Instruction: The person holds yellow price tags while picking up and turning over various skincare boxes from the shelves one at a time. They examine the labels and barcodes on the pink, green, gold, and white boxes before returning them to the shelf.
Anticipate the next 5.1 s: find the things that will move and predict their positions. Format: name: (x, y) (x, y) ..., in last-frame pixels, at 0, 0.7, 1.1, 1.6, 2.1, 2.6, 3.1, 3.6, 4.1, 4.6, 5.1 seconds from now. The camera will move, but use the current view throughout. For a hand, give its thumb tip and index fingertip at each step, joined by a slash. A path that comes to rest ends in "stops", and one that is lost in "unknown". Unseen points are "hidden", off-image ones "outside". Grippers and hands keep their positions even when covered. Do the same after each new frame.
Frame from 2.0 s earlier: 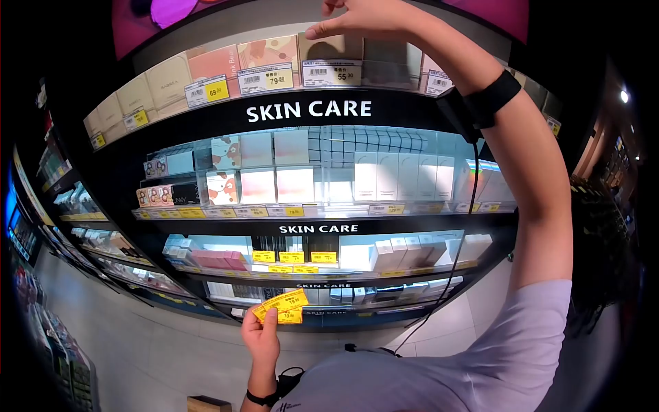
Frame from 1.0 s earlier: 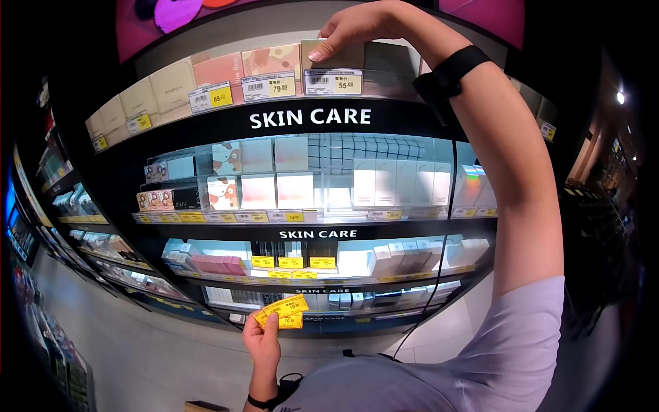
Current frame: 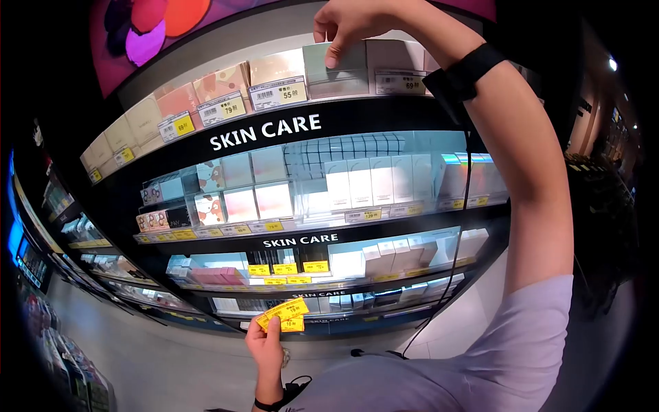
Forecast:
yellow price tags: (283, 314) (289, 317) (284, 320) (293, 320) (288, 326) (283, 334) (284, 332) (284, 326) (279, 323) (275, 321) (284, 319)
green and bronze skincare box: (336, 68) (331, 17) (427, 98) (443, 220) (466, 294) (438, 272) (440, 267) (429, 251) (319, 17) (324, 46) (332, 51)
left hand: (275, 316)/(274, 311) (278, 317)/(276, 312) (273, 320)/(273, 315) (283, 318)/(284, 313) (276, 325)/(278, 319) (272, 333)/(274, 326) (273, 331)/(273, 324) (274, 326)/(275, 320) (269, 322)/(269, 319) (266, 321)/(267, 317) (276, 319)/(276, 316)
right hand: (336, 68)/(333, 44) outside (464, 95)/(455, 65) (479, 218)/(479, 192) (478, 290)/(469, 253) (453, 236)/(415, 253) (457, 237)/(419, 260) (459, 224)/(426, 217) outside (318, 30)/(321, 20) (332, 34)/(333, 26)

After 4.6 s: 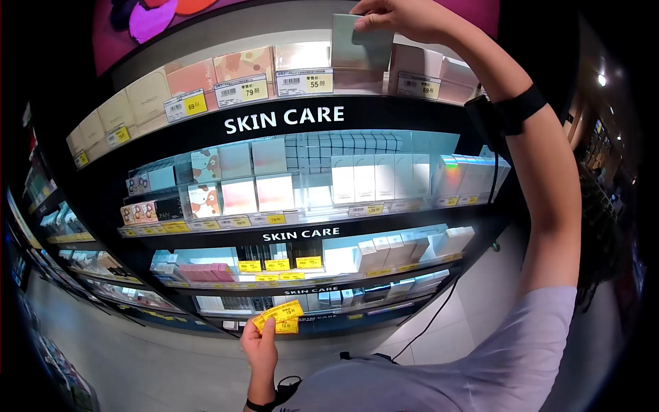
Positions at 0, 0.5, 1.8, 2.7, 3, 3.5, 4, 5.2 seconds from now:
yellow price tags: (279, 317) (289, 315) (292, 317) (289, 318) (291, 316) (316, 311) (339, 303) (340, 295)
green and bronze skincare box: (361, 43) (366, 50) (362, 66) (363, 67) (362, 67) (362, 67) (362, 67) hidden
pale pink skincare box: (416, 67) (416, 67) (416, 67) (416, 67) (420, 71) (440, 47) (503, 188) (487, 286)
left hand: (270, 317)/(269, 313) (280, 315)/(280, 312) (283, 318)/(281, 314) (280, 319)/(278, 316) (282, 316)/(282, 313) (307, 312)/(305, 308) (330, 304)/(329, 300) (335, 293)/(332, 289)
right hand: (358, 28)/(357, 19) (368, 34)/(366, 26) (353, 63)/(341, 42) (356, 69)/(344, 55) (410, 62)/(399, 44) (447, 31)/(441, 25) (505, 183)/(511, 174) (479, 258)/(471, 262)

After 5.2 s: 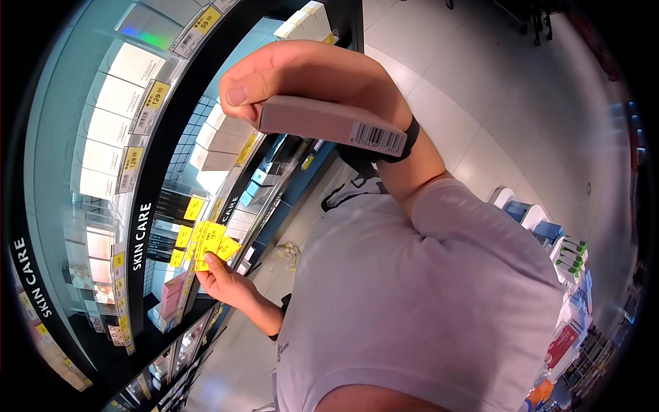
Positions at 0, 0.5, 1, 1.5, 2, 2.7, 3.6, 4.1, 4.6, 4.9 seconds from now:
yellow price tags: (213, 245) (215, 243) (203, 252) (242, 299) (288, 367) (305, 367) (325, 261) (293, 297) (280, 342) (290, 349)
pale pink skincare box: (329, 125) (298, 135) (296, 171) (324, 274) (374, 333) (399, 328) (415, 183) (381, 256) (391, 282) (386, 307)
left hand: (204, 255)/(203, 246) (205, 254)/(203, 245) (192, 261)/(186, 252) (219, 322)/(223, 299) (266, 384)/(271, 364) (290, 383)/(289, 366) (284, 291)/(288, 264) (272, 347)/(263, 313) (281, 370)/(254, 357) (291, 371)/(256, 364)
right hand: (241, 97)/(246, 109) (223, 107)/(237, 131) (223, 172)/(226, 185) (252, 267)/(256, 262) (300, 335)/(305, 332) (315, 337)/(314, 334) (328, 166)/(303, 158) (303, 258)/(285, 250) (302, 299)/(301, 288) (298, 326)/(295, 310)

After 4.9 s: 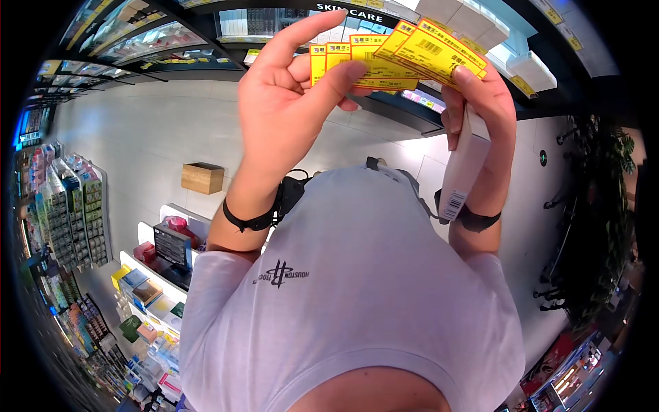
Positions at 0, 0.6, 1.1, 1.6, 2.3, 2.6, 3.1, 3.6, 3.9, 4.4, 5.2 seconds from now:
yellow price tags: (393, 58) (380, 61) (373, 46) (372, 45) (358, 55) (369, 52) (428, 45) (434, 39) (407, 11) outside outside
pale pink skincare box: (464, 165) (463, 137) (455, 138) (422, 123) (392, 124) (399, 117) (427, 151) (562, 62) hidden hidden hidden
left hand: (349, 62)/(339, 16) (316, 42)/(328, 28) (302, 33)/(299, 41) (308, 38)/(309, 39) (323, 48)/(331, 37) (361, 44)/(361, 34) (418, 33)/(416, 24) (426, 30)/(425, 25) (396, 0)/outside outside outside
right hand: (461, 65)/(450, 65) (468, 45)/(449, 36) (454, 42)/(435, 33) (425, 34)/(426, 34) (394, 47)/(404, 49) (393, 49)/(404, 46) (431, 99)/(418, 112) (587, 63)/(575, 41) unknown

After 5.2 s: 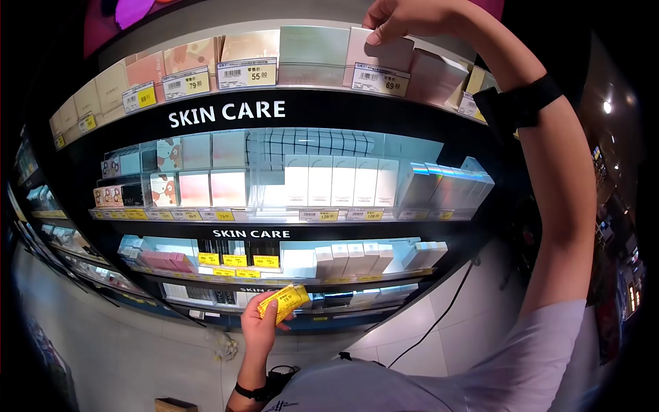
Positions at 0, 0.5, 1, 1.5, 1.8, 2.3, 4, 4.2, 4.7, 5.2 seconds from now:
yellow price tags: (284, 303) (283, 303) (274, 305) (268, 303) (257, 302) (256, 301) (273, 303) (290, 302) (311, 308) (333, 310)
pale pink skincare box: (437, 78) (437, 78) (437, 78) (437, 78) (437, 78) (437, 78) (437, 78) (433, 77) (452, 59) (533, 120)
left hand: (274, 299)/(274, 290) (272, 301)/(273, 292) (263, 303)/(265, 295) (256, 299)/(257, 291) (245, 299)/(247, 291) (244, 297)/(247, 289) (264, 299)/(266, 291) (282, 297)/(283, 290) (301, 305)/(301, 297) (326, 308)/(325, 299)
right hand: (377, 43)/(379, 38) (345, 54)/(355, 45) (329, 58)/(339, 51) (253, 11)/(286, 16) (225, 33)/(268, 28) (238, 52)/(254, 46) (413, 20)/(409, 13) (446, 80)/(447, 57) (471, 55)/(475, 45) (561, 135)/(563, 118)

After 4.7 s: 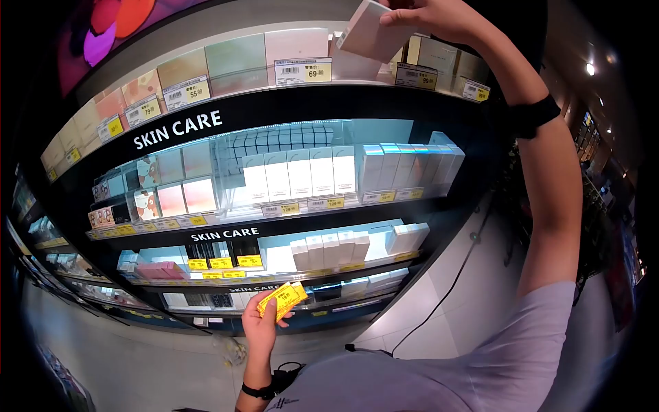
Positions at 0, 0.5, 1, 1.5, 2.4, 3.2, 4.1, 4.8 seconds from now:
yellow price tags: (283, 300) (305, 300) (318, 302) (321, 304) (343, 359) (335, 360) (334, 357) (341, 352)
pale pink skincare box: (376, 32) (479, 74) (498, 224) (473, 258) (414, 78) (384, 35) (356, 56) (356, 57)
left hand: (272, 296)/(273, 289) (296, 298)/(296, 290) (310, 297)/(308, 290) (315, 300)/(313, 292) (338, 360)/(345, 350) (331, 360)/(338, 350) (331, 356)/(338, 346) (336, 352)/(340, 342)
right hand: (386, 21)/(392, 11) (508, 79)/(505, 59) (518, 219)/(525, 204) (487, 240)/(458, 227) (431, 69)/(421, 48) (391, 25)/(393, 11) (351, 48)/(353, 39) (341, 31)/(341, 36)

